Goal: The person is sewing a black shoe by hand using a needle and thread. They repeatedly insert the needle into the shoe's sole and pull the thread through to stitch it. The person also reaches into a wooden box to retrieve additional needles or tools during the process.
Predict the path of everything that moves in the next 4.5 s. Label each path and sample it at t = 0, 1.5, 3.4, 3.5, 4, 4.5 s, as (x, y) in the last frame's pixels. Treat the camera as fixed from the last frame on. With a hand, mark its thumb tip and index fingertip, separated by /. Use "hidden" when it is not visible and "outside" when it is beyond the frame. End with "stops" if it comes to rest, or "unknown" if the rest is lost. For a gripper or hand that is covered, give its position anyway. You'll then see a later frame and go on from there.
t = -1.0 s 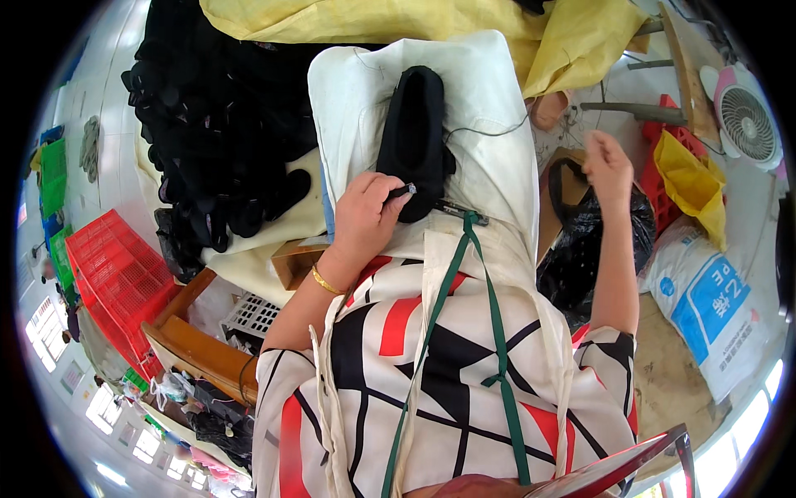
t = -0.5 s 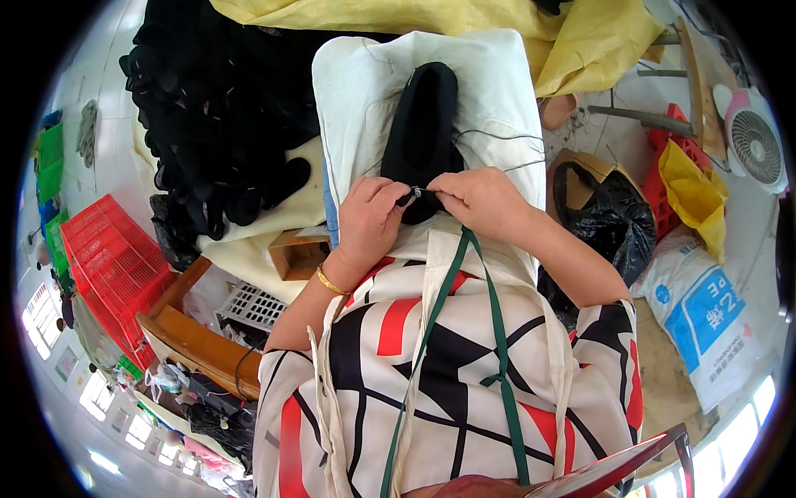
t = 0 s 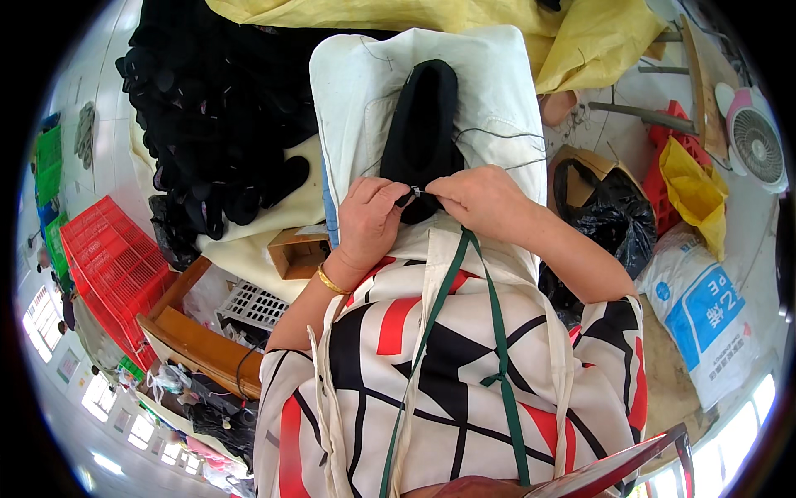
sewing needle with black thread: (423, 190) hidden hidden hidden (431, 138) (420, 167)
left hand: (399, 199)/(406, 189) (400, 203)/(418, 195) (401, 199)/(412, 185) (400, 197)/(410, 183) (408, 202)/(410, 186) (411, 210)/(409, 197)
right hand: (445, 200)/(438, 193) (406, 188)/(411, 183) (609, 39)/(605, 6) (538, 101)/(528, 68) (454, 167)/(452, 158) (449, 184)/(434, 171)

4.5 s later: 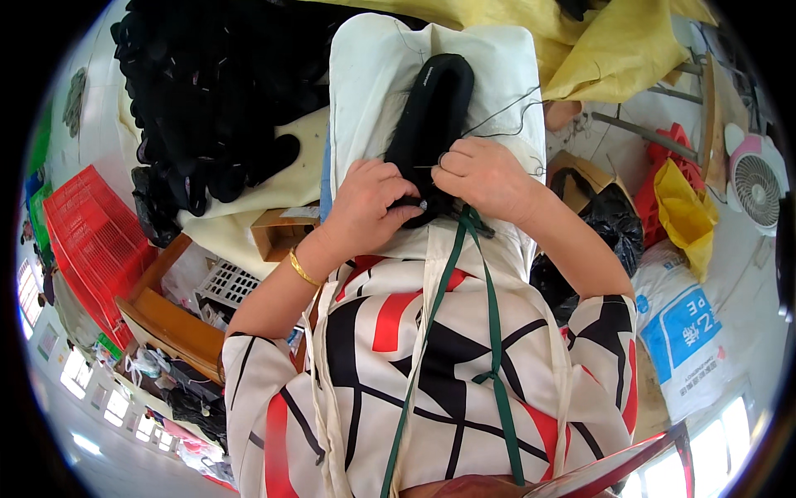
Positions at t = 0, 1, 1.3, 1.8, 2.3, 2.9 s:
black fabric shoe with a small ornament: (430, 132) (430, 127) (427, 118) (371, 130) (409, 145) (398, 142)
sewing needle with black thread: (425, 167) (463, 126) (440, 126) (547, 132) (476, 102) (393, 117)
left hand: (412, 210)/(412, 197) (409, 206)/(389, 173) (415, 196)/(390, 186) (289, 105)/(316, 76) (365, 112)/(340, 109) (378, 134)/(368, 122)
right hand: (454, 188)/(441, 174) (454, 119)/(466, 133) (433, 141)/(440, 150) (560, 138)/(575, 159) (481, 112)/(485, 106) (409, 129)/(394, 110)

